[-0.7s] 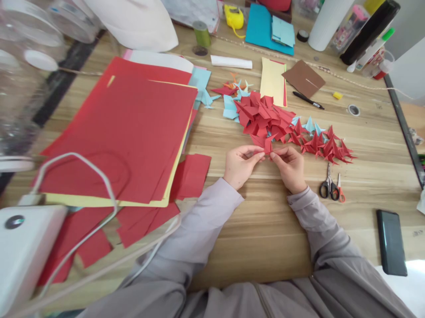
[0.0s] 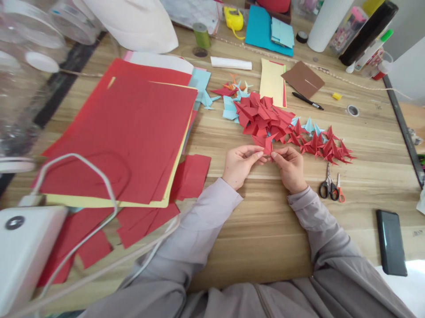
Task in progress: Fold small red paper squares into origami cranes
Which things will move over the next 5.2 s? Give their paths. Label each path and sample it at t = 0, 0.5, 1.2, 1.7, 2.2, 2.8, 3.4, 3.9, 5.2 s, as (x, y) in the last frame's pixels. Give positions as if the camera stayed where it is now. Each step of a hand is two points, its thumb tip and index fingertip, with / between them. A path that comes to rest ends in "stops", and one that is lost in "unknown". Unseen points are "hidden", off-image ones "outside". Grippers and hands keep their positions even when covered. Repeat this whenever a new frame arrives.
left hand: (266, 152)/(264, 150) (269, 155)/(264, 150) (268, 156)/(261, 154) (269, 154)/(255, 154) (264, 149)/(252, 151) (267, 154)/(254, 147) (266, 153)/(253, 146) (256, 148)/(250, 136) (273, 160)/(272, 153)
right hand: (271, 153)/(275, 154) (269, 154)/(274, 155) (267, 155)/(272, 157) (271, 155)/(277, 150) (272, 154)/(275, 146) (271, 155)/(275, 148) (276, 150)/(274, 145) (280, 150)/(281, 145) (274, 154)/(277, 149)

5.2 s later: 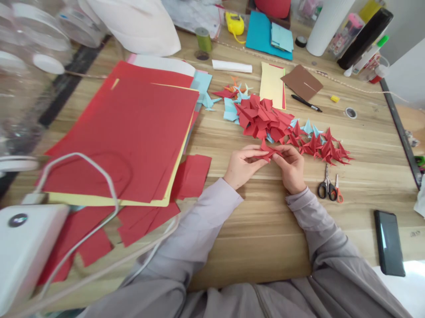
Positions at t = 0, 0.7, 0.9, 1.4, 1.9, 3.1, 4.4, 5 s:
red origami crane: (267, 152) (264, 149) (263, 150) (262, 150) (260, 151) (262, 156) (262, 163) (264, 161)
left hand: (272, 160)/(272, 153) (269, 155)/(267, 153) (268, 155)/(265, 153) (268, 152)/(263, 152) (268, 154)/(260, 142) (265, 152)/(258, 149) (273, 163)/(263, 163) (269, 156)/(268, 157)
right hand: (274, 154)/(276, 150) (270, 153)/(273, 152) (269, 153)/(270, 157) (270, 152)/(271, 164) (270, 153)/(269, 159) (267, 156)/(265, 160) (263, 161)/(266, 160) (270, 156)/(270, 156)

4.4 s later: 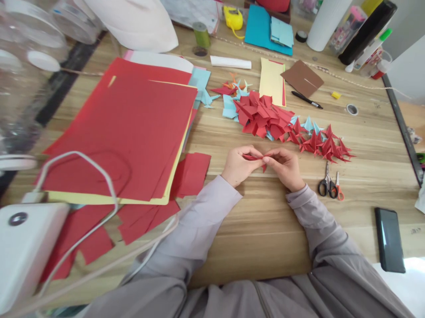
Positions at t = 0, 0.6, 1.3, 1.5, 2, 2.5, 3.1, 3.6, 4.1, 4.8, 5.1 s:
left hand: (273, 161)/(263, 160) (269, 153)/(268, 155) (269, 154)/(266, 152) (269, 155)/(265, 154) (267, 155)/(264, 156) (272, 158)/(266, 151) (266, 152)/(260, 149) (266, 153)/(261, 151) (268, 152)/(261, 150) (265, 150)/(257, 147) (265, 149)/(257, 146)
right hand: (263, 158)/(265, 158) (269, 154)/(270, 153) (270, 153)/(268, 153) (269, 154)/(268, 153) (265, 157)/(268, 156) (269, 153)/(271, 156) (260, 160)/(261, 171) (257, 164)/(263, 175) (255, 166)/(268, 177) (254, 169)/(272, 175) (253, 171)/(273, 176)

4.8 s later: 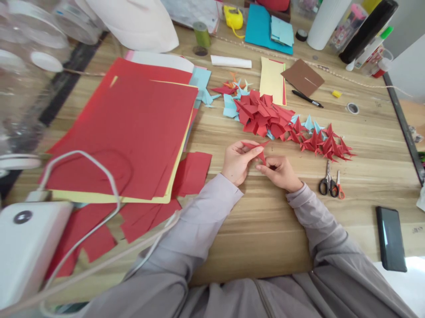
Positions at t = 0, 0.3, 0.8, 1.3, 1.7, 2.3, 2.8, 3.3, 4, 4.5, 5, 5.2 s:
red origami crane: (261, 153) (261, 153) (263, 152) (285, 165) (276, 167) (277, 164) (272, 159) (264, 153) (266, 154) (264, 153) (267, 154) (264, 155)
left hand: (265, 149)/(258, 146) (265, 148)/(258, 145) (271, 154)/(266, 150) (283, 166)/(281, 166) (274, 172)/(273, 172) (276, 173)/(275, 172) (268, 166)/(273, 168) (267, 154)/(262, 153) (265, 151)/(263, 155) (253, 140)/(260, 150) (266, 154)/(261, 154) (258, 142)/(260, 154)
right hand: (254, 168)/(272, 174) (254, 169)/(273, 175) (254, 175)/(262, 179) (177, 292)/(163, 269) (226, 236)/(216, 235) (219, 224)/(213, 203) (253, 202)/(258, 210) (261, 159)/(264, 161) (266, 158)/(269, 164) (266, 159)/(269, 164) stops

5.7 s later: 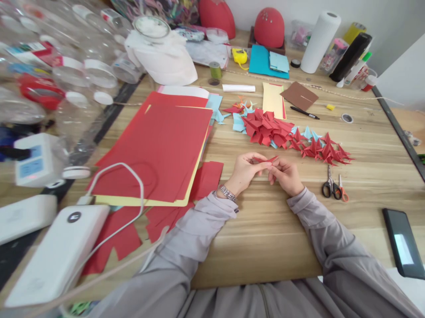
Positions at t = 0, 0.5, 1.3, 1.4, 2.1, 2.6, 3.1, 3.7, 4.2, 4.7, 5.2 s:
red origami crane: (272, 162) (271, 163) (272, 174) (271, 177) (274, 174) (270, 175) (270, 162) (271, 156) (273, 162) (277, 164) (278, 169)
left hand: (273, 164)/(267, 161) (272, 163)/(271, 162) (276, 167)/(274, 172) (278, 171)/(275, 176) (279, 171)/(274, 172) (277, 170)/(273, 174) (271, 160)/(269, 157) (269, 160)/(267, 146) (269, 164)/(272, 165) (273, 171)/(276, 168) (273, 176)/(279, 172)
right hand: (267, 166)/(271, 171) (266, 168)/(268, 170) (272, 162)/(276, 172) (271, 162)/(276, 176) (280, 157)/(279, 175) (274, 160)/(276, 178) (274, 162)/(278, 163) (272, 162)/(277, 160) (269, 167)/(274, 162) (273, 168)/(276, 167) (273, 171)/(276, 171)

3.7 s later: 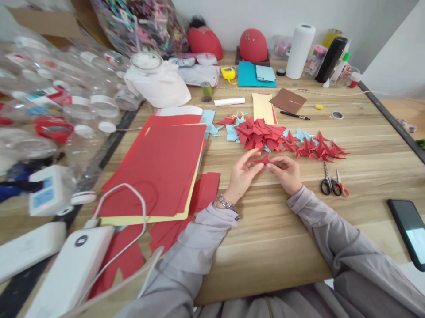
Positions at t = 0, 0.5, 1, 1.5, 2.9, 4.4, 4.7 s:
red origami crane: (264, 160) (267, 166) (272, 167) (273, 172) (265, 170) (268, 168) (267, 167)
left hand: (263, 164)/(259, 150) (263, 168)/(267, 169) (268, 174)/(271, 171) (269, 179)/(275, 175) (267, 173)/(264, 171) stops
right hand: (266, 166)/(271, 163) (264, 170)/(268, 165) (267, 171)/(271, 170) (268, 175)/(271, 174) (266, 172)/(270, 172) (266, 172)/(271, 170) (266, 170)/(273, 170)

